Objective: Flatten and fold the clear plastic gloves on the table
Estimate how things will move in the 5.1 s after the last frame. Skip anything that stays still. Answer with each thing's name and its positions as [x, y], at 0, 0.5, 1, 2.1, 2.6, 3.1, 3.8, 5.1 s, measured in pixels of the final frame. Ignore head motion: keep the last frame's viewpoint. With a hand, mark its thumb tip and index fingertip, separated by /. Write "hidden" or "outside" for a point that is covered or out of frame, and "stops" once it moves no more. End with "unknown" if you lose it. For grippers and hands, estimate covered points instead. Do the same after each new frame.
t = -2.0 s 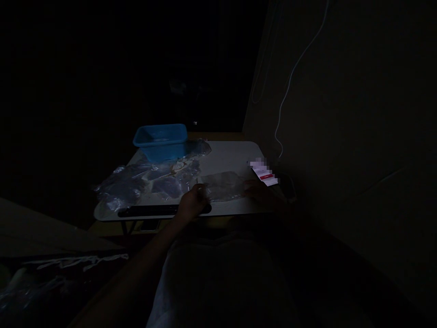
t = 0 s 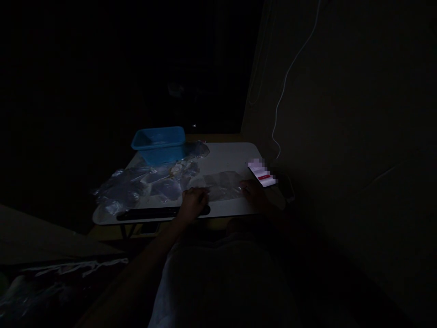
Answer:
clear plastic glove: [223, 186] [224, 176] [224, 177] stops
left hand: [206, 196]/[209, 192] [208, 184]/[209, 181] [206, 187]/[210, 181] [210, 189]/[214, 183] [212, 191]/[215, 183] [214, 191]/[219, 181] [211, 190]/[219, 183] [208, 189]/[210, 179]
right hand: [243, 188]/[238, 184] [244, 176]/[238, 171] [241, 178]/[238, 168] [240, 183]/[239, 173] [242, 183]/[241, 172] [242, 181]/[239, 174] [242, 182]/[237, 179] [245, 186]/[241, 177]

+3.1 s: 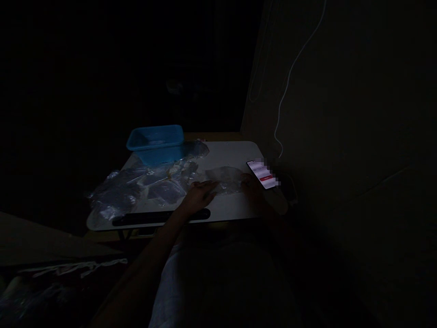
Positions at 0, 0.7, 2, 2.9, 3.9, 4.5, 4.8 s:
left hand: [214, 193]/[219, 183] [211, 192]/[219, 185] [208, 190]/[210, 180] [210, 191]/[213, 183] [218, 192]/[213, 179] stops
right hand: [243, 182]/[239, 175] [242, 184]/[238, 180] [246, 187]/[242, 178] [244, 189]/[240, 182] [231, 197]/[231, 184] [223, 190]/[220, 180] [227, 188]/[227, 177]

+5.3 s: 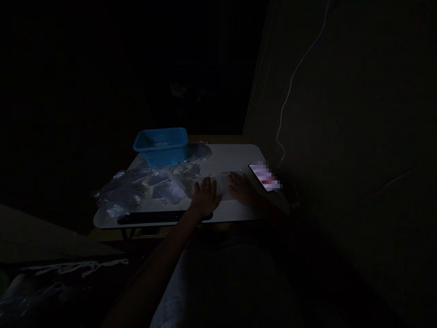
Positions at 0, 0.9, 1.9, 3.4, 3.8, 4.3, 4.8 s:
clear plastic glove: [223, 185] [224, 187] [222, 185] [229, 184] [230, 183] [223, 185] [228, 173]
right hand: [227, 187]/[226, 177] [215, 181]/[209, 177] [224, 190]/[221, 178] [240, 196]/[239, 199] [241, 194]/[241, 195] [232, 186]/[232, 188] [236, 168]/[234, 170]

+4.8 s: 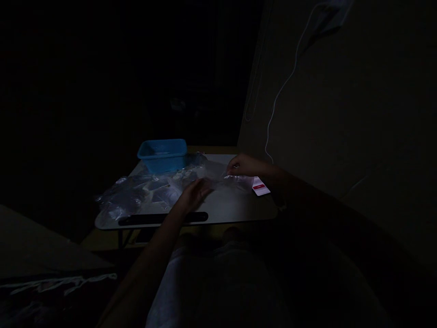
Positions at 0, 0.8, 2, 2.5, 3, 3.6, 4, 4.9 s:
clear plastic glove: [222, 179] [220, 197] [219, 199] [218, 199] [224, 197] [219, 198] stops
left hand: [201, 179]/[207, 180] [209, 192]/[207, 193] [204, 193]/[205, 194] unknown
right hand: [229, 174]/[227, 176] [229, 188]/[235, 194] [232, 192]/[230, 193] [231, 192]/[230, 194] [230, 192]/[228, 191] [230, 195]/[226, 186] [233, 189]/[231, 184] [226, 206]/[226, 193]

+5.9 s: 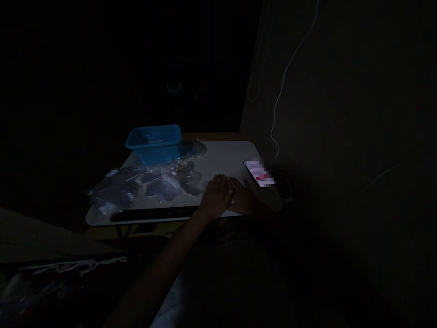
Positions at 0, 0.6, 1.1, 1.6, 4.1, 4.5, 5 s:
clear plastic glove: [220, 190] [222, 189] [221, 190] [219, 190] [223, 188] [217, 181] [216, 176]
left hand: [229, 191]/[224, 178] [230, 192]/[222, 183] [217, 192]/[210, 181] [215, 193]/[206, 181] [211, 189]/[205, 179] [208, 175]/[202, 181] [204, 171]/[200, 175]

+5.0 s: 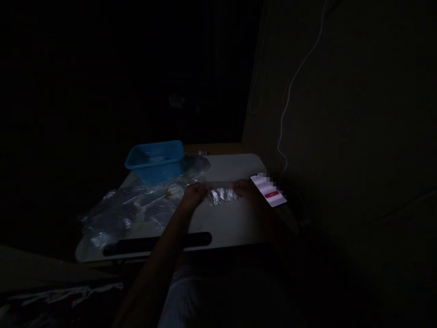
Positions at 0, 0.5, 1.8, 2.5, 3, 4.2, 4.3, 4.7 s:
clear plastic glove: [222, 193] [223, 193] [221, 204] [214, 194] [217, 193] [219, 198] [219, 198] [221, 195]
left hand: [209, 189]/[205, 193] [208, 188]/[207, 193] [206, 184]/[212, 190] [211, 188]/[209, 195] [210, 188]/[210, 193] [208, 192]/[209, 193] [208, 192]/[210, 193] [213, 199]/[215, 191]
right hand: [231, 186]/[231, 187] [232, 185]/[232, 190] [231, 195]/[233, 194] [216, 194]/[218, 191] [219, 192]/[221, 193] [225, 189]/[223, 190] [226, 188]/[223, 190] [228, 188]/[224, 179]

